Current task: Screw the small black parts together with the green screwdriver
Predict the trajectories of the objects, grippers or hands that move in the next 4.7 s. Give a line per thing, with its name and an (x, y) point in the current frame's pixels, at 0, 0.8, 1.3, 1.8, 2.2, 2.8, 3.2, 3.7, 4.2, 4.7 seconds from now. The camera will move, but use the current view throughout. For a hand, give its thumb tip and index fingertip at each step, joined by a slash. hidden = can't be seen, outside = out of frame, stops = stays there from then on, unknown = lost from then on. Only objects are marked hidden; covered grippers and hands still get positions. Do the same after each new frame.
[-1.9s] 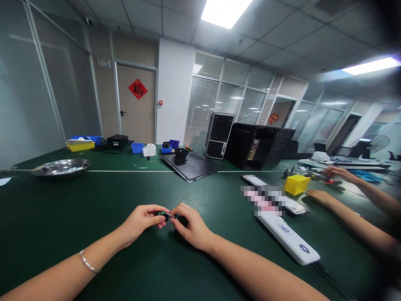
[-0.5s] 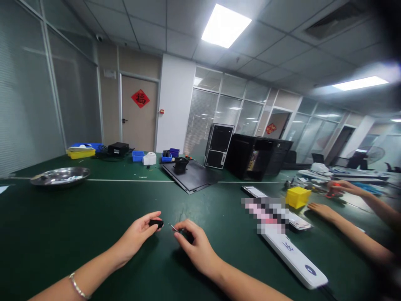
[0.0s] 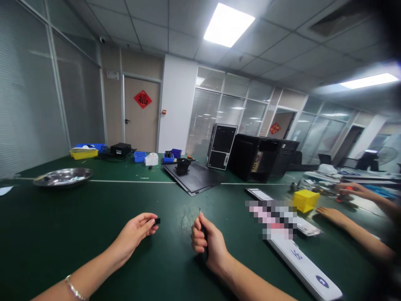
green screwdriver: (204, 234) (201, 239) (195, 240) (199, 236) (197, 237) (191, 235) (187, 233) (184, 238) (184, 240) (183, 243)
small black plastic part: (156, 222) (154, 222) (154, 222) (152, 222) (150, 222) (161, 222) (163, 225) (162, 229) (161, 231) (161, 236)
left hand: (159, 220)/(158, 218) (156, 224)/(158, 216) (157, 221)/(158, 214) (158, 223)/(155, 215) (158, 222)/(153, 219) (164, 225)/(168, 220) (163, 225)/(168, 221) (165, 233)/(170, 226) (165, 233)/(170, 229) (165, 237)/(170, 234)
right hand: (201, 212)/(201, 226) (192, 220)/(195, 237) (188, 222)/(189, 240) (194, 218)/(193, 235) (195, 219)/(189, 227) (183, 231)/(178, 233) (181, 236)/(176, 225) (178, 240)/(170, 231) (178, 242)/(170, 234) (177, 243)/(169, 236)

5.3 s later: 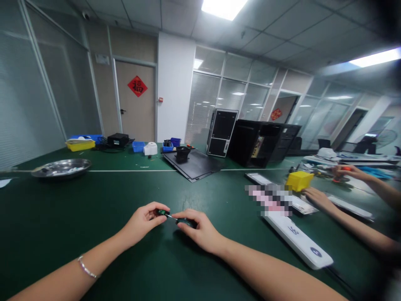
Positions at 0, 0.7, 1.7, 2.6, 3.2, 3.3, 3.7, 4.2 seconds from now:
green screwdriver: (184, 222) (176, 225) (180, 219) stops
small black plastic part: (162, 213) (156, 221) (157, 207) (165, 211) (163, 211) (162, 212) (164, 215) (161, 209)
left hand: (167, 217)/(170, 212) (169, 225)/(170, 225) (166, 211)/(166, 200) (168, 214)/(170, 209) (167, 214)/(170, 208) (167, 213)/(170, 209) (168, 215)/(171, 213) (166, 210)/(167, 205)

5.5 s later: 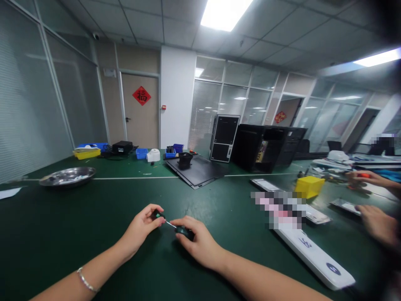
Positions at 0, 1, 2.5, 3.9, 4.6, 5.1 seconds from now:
green screwdriver: (182, 230) (181, 227) (184, 225) (189, 227) (185, 230) (189, 224)
right hand: (178, 236)/(169, 225) (178, 231)/(171, 220) (182, 228)/(173, 220) (184, 227)/(176, 222) (182, 231)/(172, 226) (184, 224)/(175, 215)

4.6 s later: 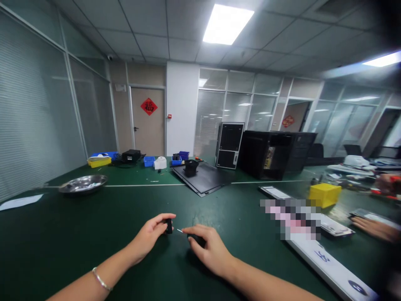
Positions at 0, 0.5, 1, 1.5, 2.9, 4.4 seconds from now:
green screwdriver: (194, 237) (197, 232) (194, 236) (194, 241) (189, 246) (193, 235)
left hand: (170, 223)/(176, 217) (172, 222)/(175, 221) (176, 229)/(177, 224) (177, 233)/(178, 228) (172, 224)/(174, 220) (176, 226)/(177, 223)
right hand: (190, 238)/(180, 233) (192, 231)/(183, 222) (190, 240)/(178, 229) (190, 241)/(178, 230) (184, 248)/(172, 238) (188, 236)/(179, 225)

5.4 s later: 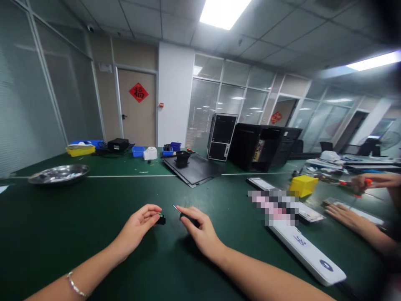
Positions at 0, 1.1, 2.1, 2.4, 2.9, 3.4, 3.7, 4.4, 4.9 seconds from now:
green screwdriver: (187, 218) (186, 220) (176, 219) (177, 216) (182, 216) (182, 216) (181, 219) (177, 219) (175, 220)
small black plastic part: (160, 220) (165, 231) (158, 230) (159, 219) (161, 219) (162, 215) (161, 220) (163, 222) (164, 222)
tiny green circuit board: (162, 215) (170, 222) (169, 222) (169, 222) (168, 218) (169, 217) hidden hidden hidden
left hand: (162, 215)/(163, 213) (166, 233)/(169, 230) (164, 235)/(168, 227) (164, 228)/(168, 214) (165, 227)/(168, 213) (162, 215)/(165, 213) (163, 216)/(160, 214) (167, 231)/(172, 213) (168, 231)/(171, 214)
right hand: (181, 218)/(175, 208) (180, 220)/(173, 210) (172, 226)/(172, 223) (174, 225)/(173, 223) (171, 219)/(171, 217) (172, 220)/(171, 220) (176, 223)/(169, 222) (170, 223)/(166, 216) (167, 224)/(166, 219)

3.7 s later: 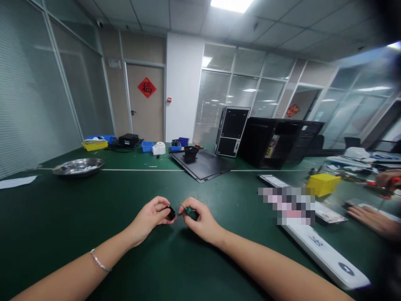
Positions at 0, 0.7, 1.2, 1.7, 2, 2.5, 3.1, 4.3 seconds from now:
green screwdriver: (190, 213) (186, 212) (184, 213) (182, 213) (180, 214) (182, 212) (186, 215) (184, 221)
left hand: (172, 209)/(169, 207) (176, 224)/(181, 207) (177, 224)/(179, 208) (176, 225)/(181, 213) (174, 223)/(181, 214) (177, 219)/(180, 213) (175, 215)/(177, 210) (176, 215)/(178, 209)
right hand: (185, 217)/(179, 215) (179, 216)/(176, 210) (176, 217)/(175, 212) (178, 219)/(176, 211) (178, 222)/(177, 212) (177, 218)/(176, 210) (178, 208)/(180, 220) (174, 220)/(169, 229)

